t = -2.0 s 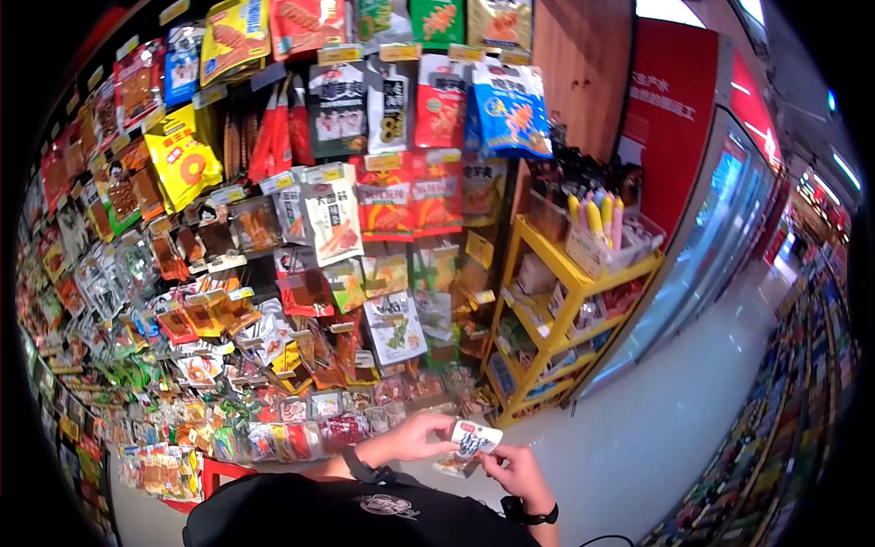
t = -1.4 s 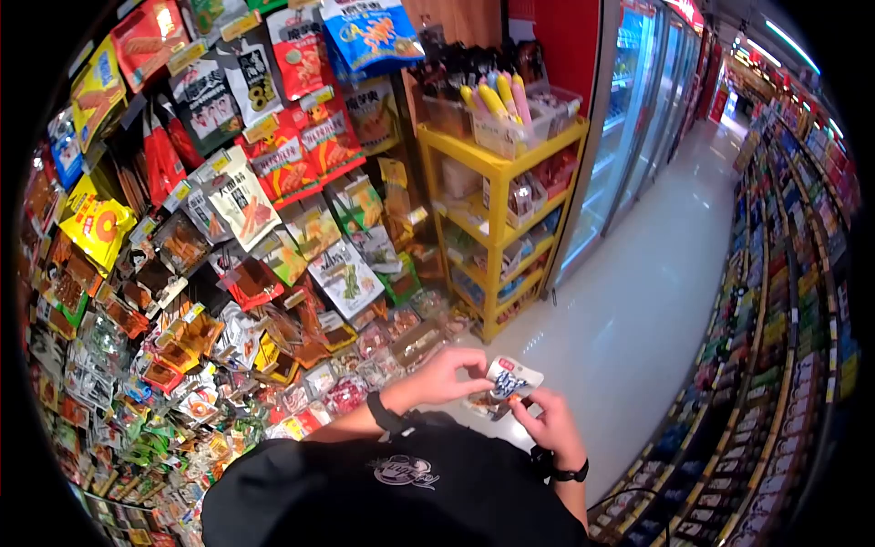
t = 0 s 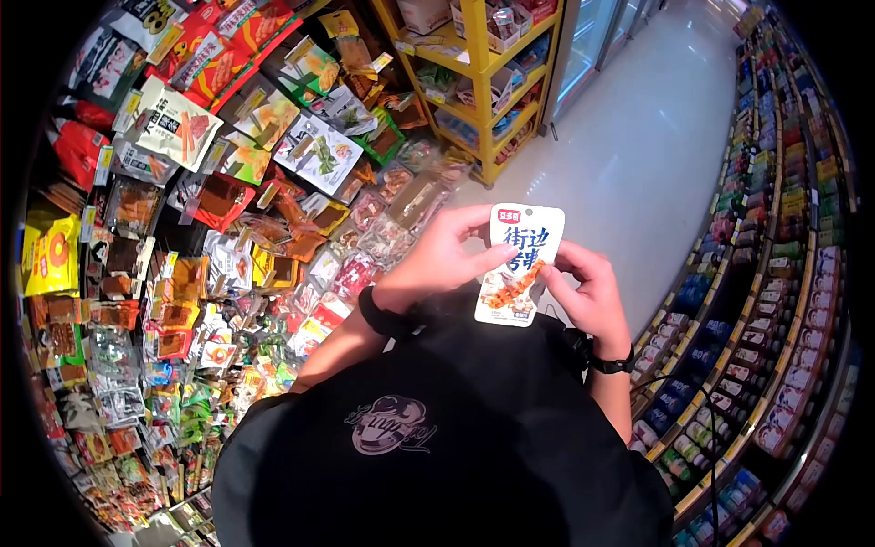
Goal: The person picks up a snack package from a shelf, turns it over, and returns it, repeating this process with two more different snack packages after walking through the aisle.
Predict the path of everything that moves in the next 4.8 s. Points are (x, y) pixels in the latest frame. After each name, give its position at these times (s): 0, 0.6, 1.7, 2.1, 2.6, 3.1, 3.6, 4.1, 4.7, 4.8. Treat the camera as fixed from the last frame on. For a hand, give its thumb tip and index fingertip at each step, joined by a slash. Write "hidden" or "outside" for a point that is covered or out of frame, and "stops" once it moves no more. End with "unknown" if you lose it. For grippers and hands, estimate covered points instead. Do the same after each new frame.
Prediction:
white skewer snack packet with blue lettering: (518, 264) (527, 266) (489, 255) (431, 247) (385, 258) (373, 266) (372, 261) (383, 261) hidden hidden
left hand: (510, 254)/(520, 221) (517, 269)/(527, 238) (482, 261)/(484, 246) (420, 248)/(422, 242) (377, 268)/(378, 260) (370, 274)/(371, 269) (370, 265)/(371, 263) (380, 263)/(381, 262) (387, 328)/(385, 322) (389, 348)/(390, 344)
right hand: (546, 270)/(537, 244) (568, 245)/(569, 242) (514, 249)/(519, 243) (452, 244)/(448, 240) (393, 261)/(390, 254) (382, 270)/(382, 265) (375, 260)/(379, 259) (383, 259)/(386, 260) (457, 263)/(465, 265) (466, 260)/(471, 263)

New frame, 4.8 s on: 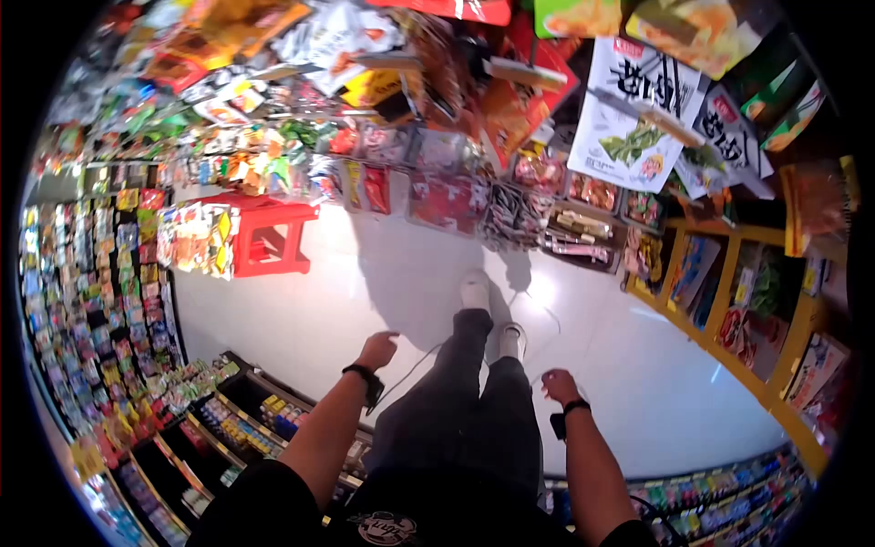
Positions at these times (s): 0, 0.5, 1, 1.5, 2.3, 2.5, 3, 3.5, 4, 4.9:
left hand: (392, 342)/(397, 334) (393, 452)/(397, 443) (426, 496)/(432, 495) (481, 524)/(487, 521) (505, 524)/(509, 519) (477, 515)/(481, 512) (404, 504)/(407, 505) (367, 488)/(378, 482) (327, 480)/(337, 479) (292, 472)/(300, 474)
right hand: (543, 377)/(541, 380) (580, 402)/(576, 402) (582, 403)/(581, 401) (547, 438)/(550, 433) (546, 461)/(554, 452) (507, 452)/(515, 444) (408, 427)/(415, 420) (385, 428)/(396, 421) (299, 423)/(307, 416) (249, 377)/(257, 374)

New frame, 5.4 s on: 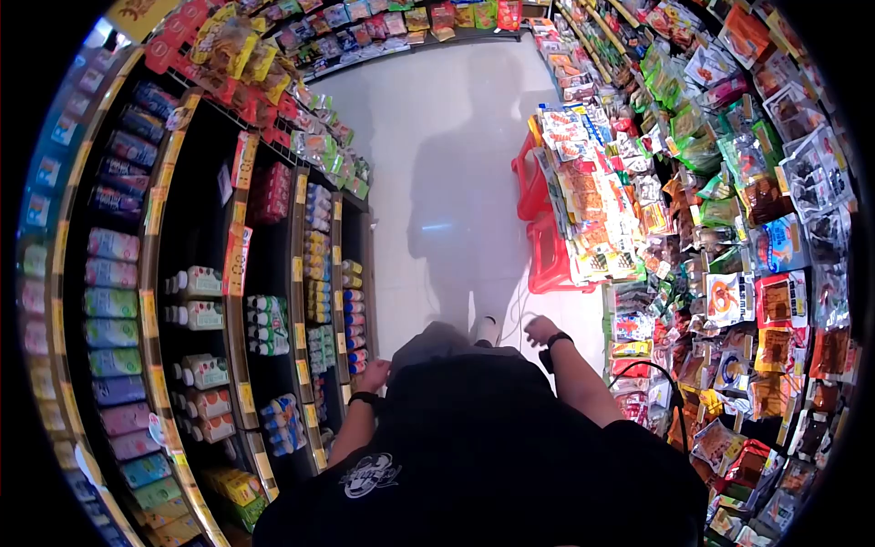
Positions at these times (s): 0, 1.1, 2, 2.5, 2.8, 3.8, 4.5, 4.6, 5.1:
white skewer snack packet with blue lettering: (569, 150) (569, 150) (569, 150) (575, 148) (578, 126) (530, 133) (473, 222) (466, 238) (498, 349)
left hand: (389, 361)/(391, 366) (400, 187)/(400, 194) (538, 133)/(532, 138) (535, 130)/(530, 135) (547, 105)/(541, 113) (527, 115)/(533, 122) (476, 203)/(486, 202) (470, 219)/(484, 219) (510, 340)/(512, 339)
right hand: (525, 330)/(526, 336) (536, 178)/(532, 184) (566, 153)/(555, 160) (564, 155)/(559, 155) (571, 132)/(566, 131) (515, 127)/(524, 134) (460, 226)/(459, 233) (456, 246)/(457, 252) (479, 352)/(480, 358)

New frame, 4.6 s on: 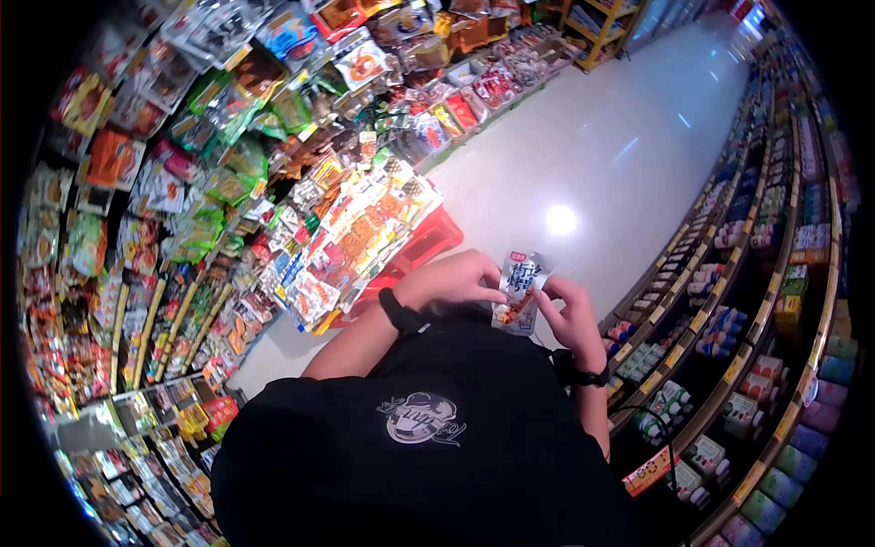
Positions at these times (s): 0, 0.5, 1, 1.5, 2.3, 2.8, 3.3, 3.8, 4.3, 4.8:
white skewer snack packet with blue lettering: (520, 293) (584, 199) (611, 134) (664, 98) (705, 90) (711, 69) (693, 45) (680, 26) stops
left hand: (504, 300)/(490, 291) (574, 195)/(567, 196) (601, 122)/(596, 126) (664, 92)/(661, 92) (705, 88)/(702, 88) (709, 63)/(706, 65) (691, 41)/(685, 42) (681, 21)/(674, 21) stops
right hand: (538, 293)/(540, 290) (601, 212)/(602, 208) (627, 143)/(621, 139) (677, 102)/(673, 99) (715, 91)/(711, 89) (718, 69)/(718, 74) (702, 46)/(702, 51) (689, 28)/(687, 28) stops

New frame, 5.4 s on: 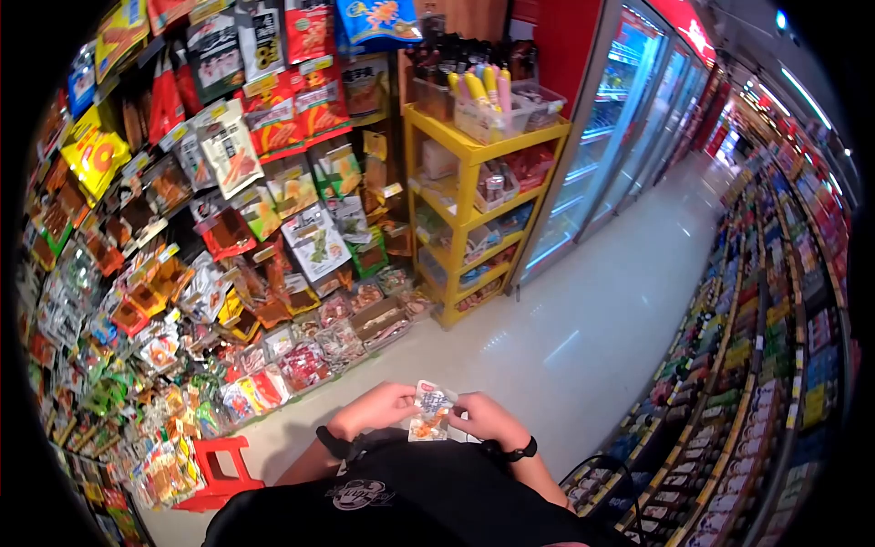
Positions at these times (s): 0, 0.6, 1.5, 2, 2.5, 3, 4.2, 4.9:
white skewer snack packet with blue lettering: (432, 412) (424, 411) (363, 376) (367, 370) (368, 366) (370, 369) (392, 362) (446, 392)
left hand: (419, 411)/(417, 406) (410, 410)/(414, 406) (352, 377)/(350, 376) (359, 369)/(358, 366) (355, 367)/(357, 363) (356, 369)/(360, 366) (375, 365)/(371, 364) (426, 392)/(422, 387)
right hand: (448, 418)/(456, 414) (440, 415)/(448, 415) (373, 376)/(386, 378) (380, 367)/(389, 369) (385, 359)/(396, 361) (379, 365)/(393, 367) (411, 358)/(411, 358) (463, 385)/(461, 389)

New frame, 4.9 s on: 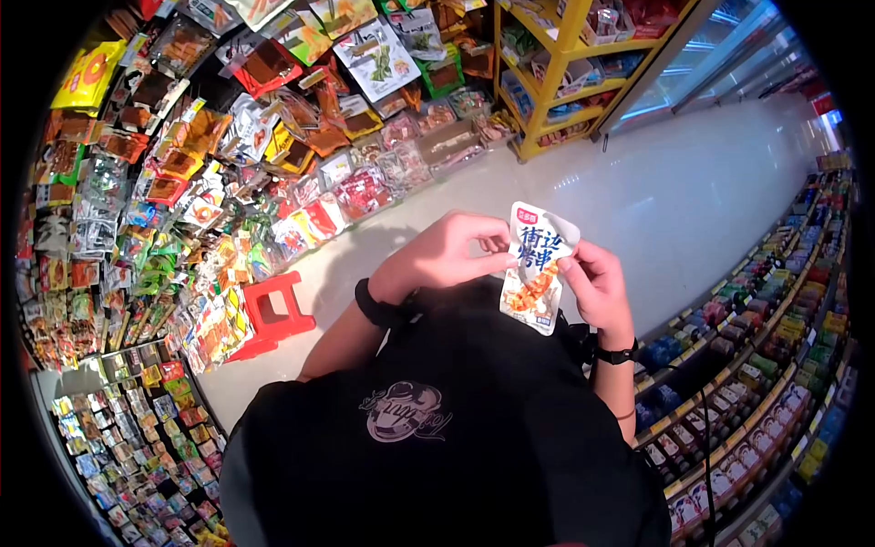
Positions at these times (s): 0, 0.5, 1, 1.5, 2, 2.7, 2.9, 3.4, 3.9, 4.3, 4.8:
white skewer snack packet with blue lettering: (536, 267) (551, 278) (541, 289) (517, 271) (545, 277) (537, 316) (539, 313) (522, 310) (438, 288) (355, 283) (328, 282)
left hand: (511, 263)/(506, 254) (530, 239)/(541, 241) (537, 250)/(539, 260) (516, 238)/(514, 235) (506, 262)/(507, 260) (495, 346)/(472, 330) (501, 339)/(491, 323) (482, 339)/(479, 318) (421, 328)/(406, 319) (356, 315)/(358, 303) (315, 294)/(323, 286)
right hand: (560, 261)/(554, 264) (573, 266)/(559, 265) (557, 281)/(543, 293) (544, 295)/(531, 281) (596, 277)/(578, 266) (586, 298)/(563, 290) (569, 302)/(558, 283) (537, 302)/(533, 280) (431, 281)/(429, 279) (342, 287)/(343, 279) (338, 294)/(348, 281)

